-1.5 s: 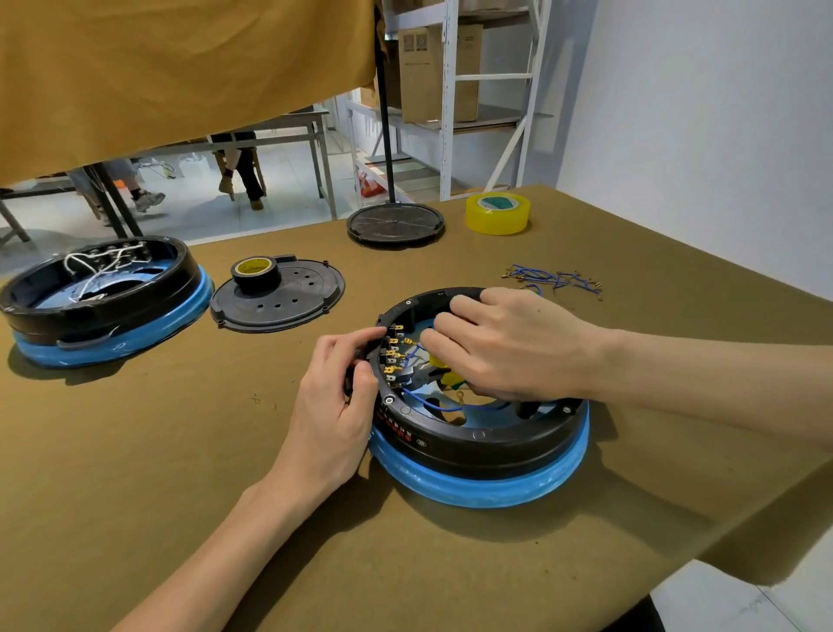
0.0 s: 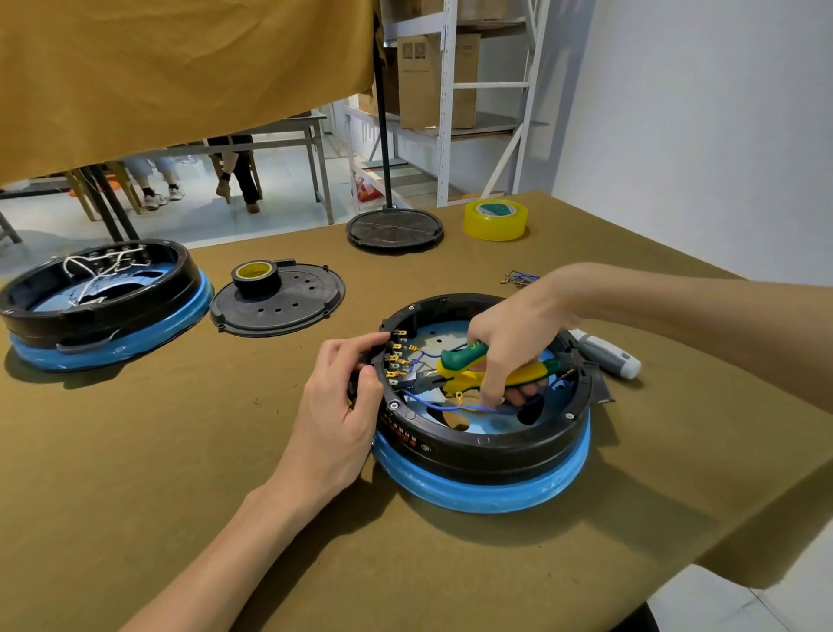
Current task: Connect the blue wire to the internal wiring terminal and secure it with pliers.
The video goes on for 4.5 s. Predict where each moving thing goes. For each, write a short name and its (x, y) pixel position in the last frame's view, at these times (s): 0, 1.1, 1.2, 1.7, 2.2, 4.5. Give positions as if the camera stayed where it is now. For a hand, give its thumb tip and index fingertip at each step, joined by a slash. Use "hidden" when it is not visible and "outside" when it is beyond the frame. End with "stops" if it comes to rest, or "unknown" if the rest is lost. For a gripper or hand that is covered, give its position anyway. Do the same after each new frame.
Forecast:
green and yellow pliers: (471, 371) (469, 373) (470, 374) (469, 375) (471, 376) (469, 353)
right hand: (488, 398)/(507, 390) (479, 385)/(485, 384) (483, 386)/(489, 387) (473, 387)/(483, 390) (477, 388)/(474, 383) (483, 364)/(469, 356)

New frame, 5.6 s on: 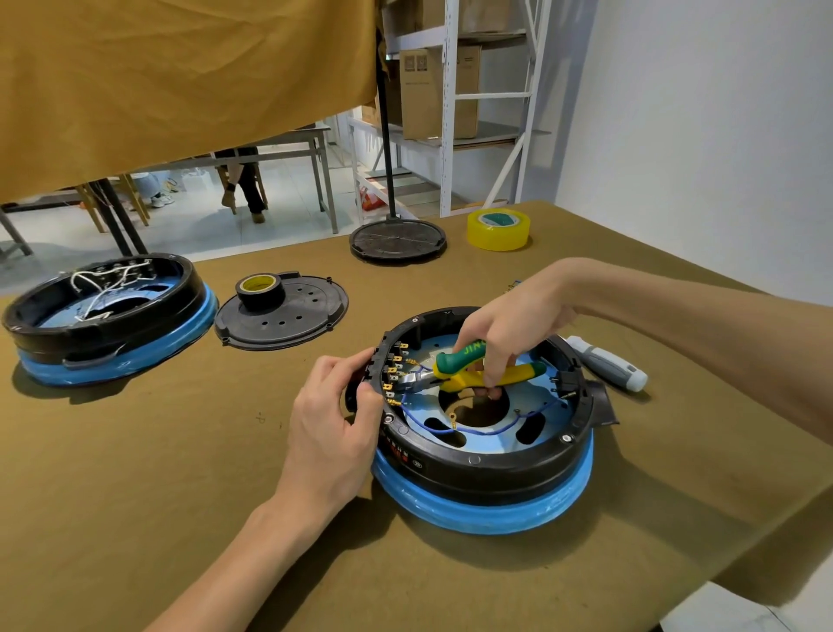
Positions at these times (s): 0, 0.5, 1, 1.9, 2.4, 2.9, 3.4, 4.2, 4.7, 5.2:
green and yellow pliers: (466, 369) (468, 369) (468, 370) (469, 375) (468, 374) (468, 376) (520, 299) (610, 335) stops
blue wire with brass terminals: (427, 369) (427, 369) (427, 369) (427, 369) (427, 369) (427, 369) (427, 369) (427, 369) (414, 382) (414, 383)
right hand: (485, 378)/(467, 372) (486, 376)/(475, 378) (486, 394)/(453, 380) (484, 398)/(443, 352) (489, 404)/(445, 368) (479, 410)/(458, 382) (501, 322)/(504, 300) (504, 286)/(501, 288) (410, 366)/(410, 373) (410, 374)/(411, 377)

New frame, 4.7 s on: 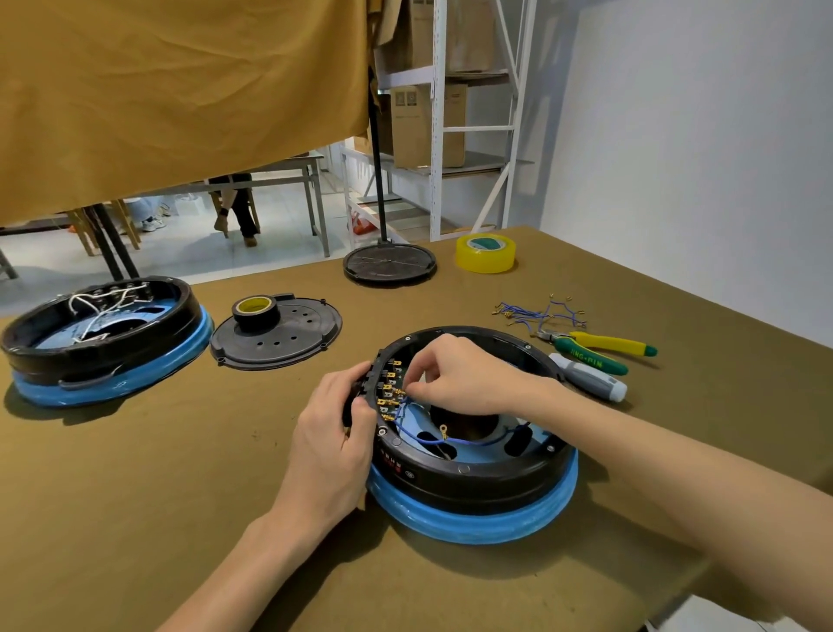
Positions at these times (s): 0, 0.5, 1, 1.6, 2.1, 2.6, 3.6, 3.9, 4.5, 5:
blue wire with brass terminals: (407, 397) (406, 398) (406, 398) (404, 397) (397, 398) (402, 399) (388, 408) (387, 411) (392, 418) (394, 417)
left hand: (362, 391)/(373, 356) (364, 391)/(373, 357) (365, 391)/(368, 356) (365, 389)/(367, 355) (366, 393)/(365, 355) (367, 390)/(366, 355) (366, 391)/(369, 357) (365, 391)/(368, 358) (364, 396)/(366, 369) (363, 399)/(370, 378)
right hand: (403, 382)/(403, 390) (403, 390)/(404, 394) (404, 388)/(406, 393) (400, 386)/(399, 392) (395, 385)/(396, 391) (407, 389)/(404, 393) (402, 404)/(387, 405) (398, 406)/(384, 409) (405, 414)/(395, 418) (408, 415)/(405, 419)

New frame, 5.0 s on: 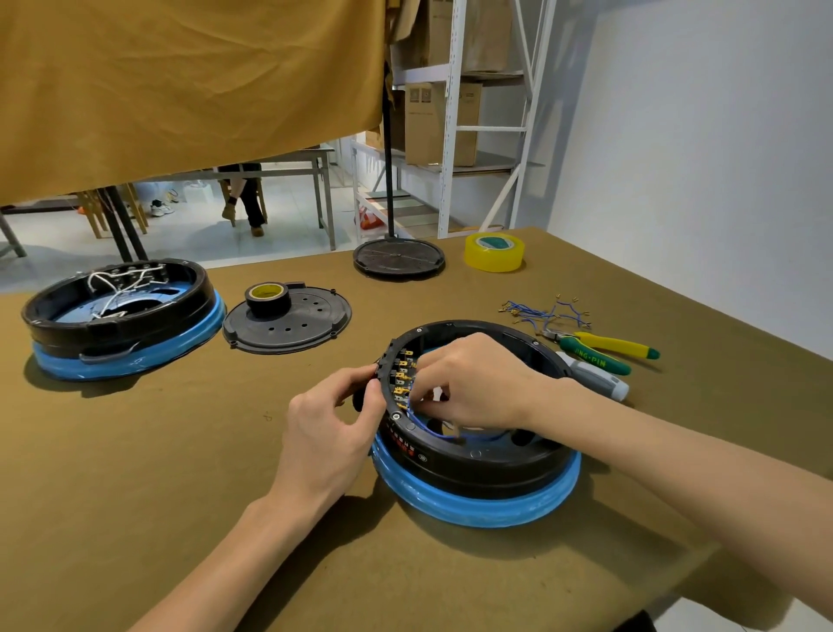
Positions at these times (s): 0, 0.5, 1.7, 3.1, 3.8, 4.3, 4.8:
blue wire with brass terminals: (411, 396) (415, 371) (415, 372) (420, 378) (414, 378) (412, 380) (422, 377)
left hand: (374, 384)/(380, 365) (384, 380)/(387, 343) (384, 377)/(394, 344) (384, 377)/(393, 343) stops
right hand: (415, 403)/(412, 405) (411, 360)/(412, 364) (413, 360)/(410, 364) (413, 380)/(409, 373) (409, 374)/(406, 376) (408, 372)/(406, 374) (409, 393)/(414, 404)

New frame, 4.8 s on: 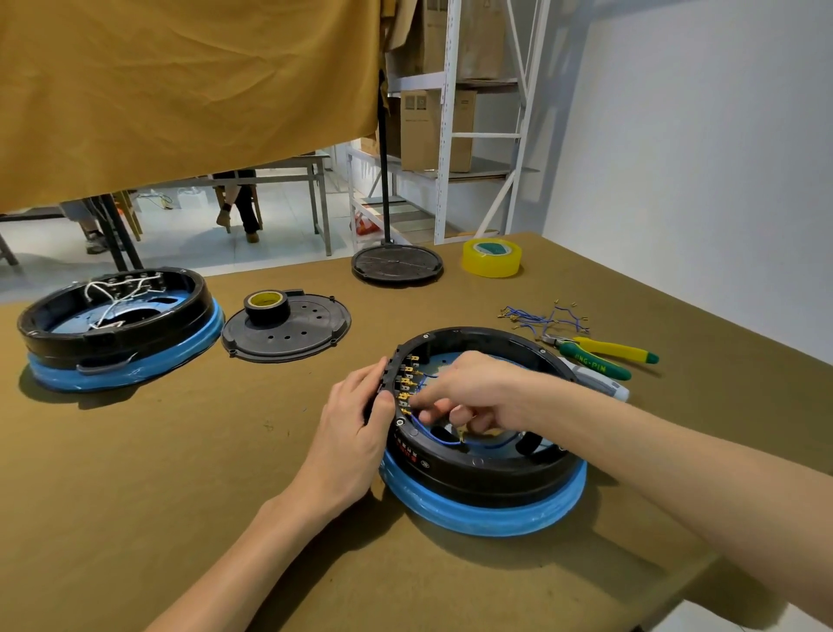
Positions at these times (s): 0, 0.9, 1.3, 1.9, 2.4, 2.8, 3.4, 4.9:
blue wire with brass terminals: (424, 384) (430, 375) (426, 380) (453, 368) (451, 370) (455, 367) (515, 350) (525, 386)
left hand: (388, 385)/(390, 351) (387, 386)/(396, 352) (385, 384)/(395, 352) (389, 384)/(392, 353) (389, 386)/(395, 354) (389, 386)/(390, 356) (512, 373)/(517, 346) (536, 358)/(559, 359)
right hand: (412, 401)/(417, 412) (427, 363)/(428, 371) (421, 371)/(419, 378) (489, 363)/(477, 374) (475, 360)/(469, 358) (521, 422)/(512, 421) (533, 327)/(511, 342) (534, 392)/(540, 382)

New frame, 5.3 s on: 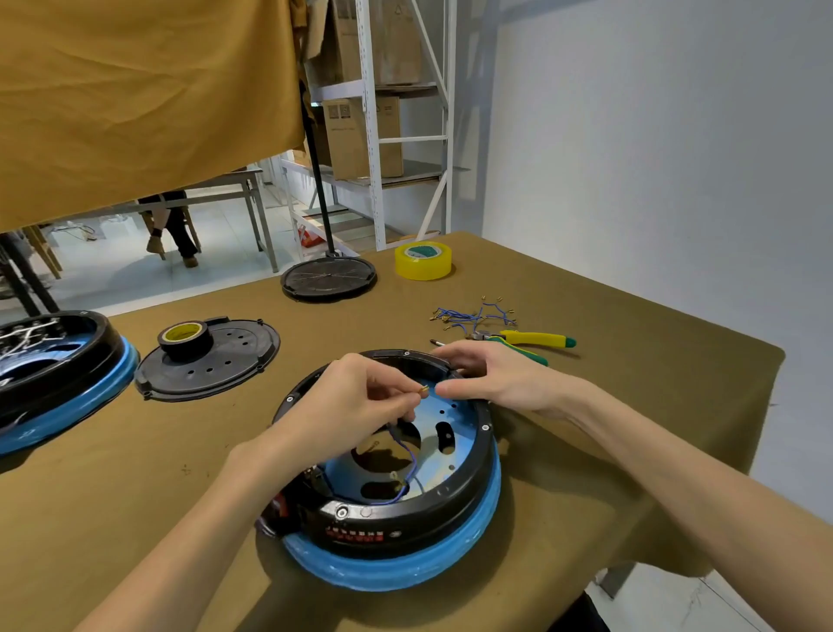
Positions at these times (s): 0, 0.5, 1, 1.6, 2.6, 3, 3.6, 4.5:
black and blue round appliance base: (384, 466) (381, 468) (380, 469) (380, 468) (379, 469) (380, 472) (384, 469) (393, 445)
green and yellow pliers: (522, 344) (522, 344) (522, 344) (522, 344) (522, 344) (522, 344) (522, 344) (501, 340)
blue wire with brass terminals: (398, 424) (413, 433) (408, 435) (412, 435) (430, 413) (349, 403) (421, 407) (421, 407)
left hand: (418, 394)/(429, 395) (433, 405)/(434, 401) (425, 394)/(432, 404) (433, 400)/(435, 410) (438, 389)/(442, 403) (438, 392)/(444, 407) (386, 379)/(400, 367) (335, 365)/(340, 351)
right hand: (437, 383)/(425, 358) (438, 366)/(427, 355) (440, 365)/(426, 356) (441, 367)/(429, 361) (444, 368)/(429, 359) (443, 368)/(428, 360) (442, 368)/(433, 350) (496, 348)/(505, 323)

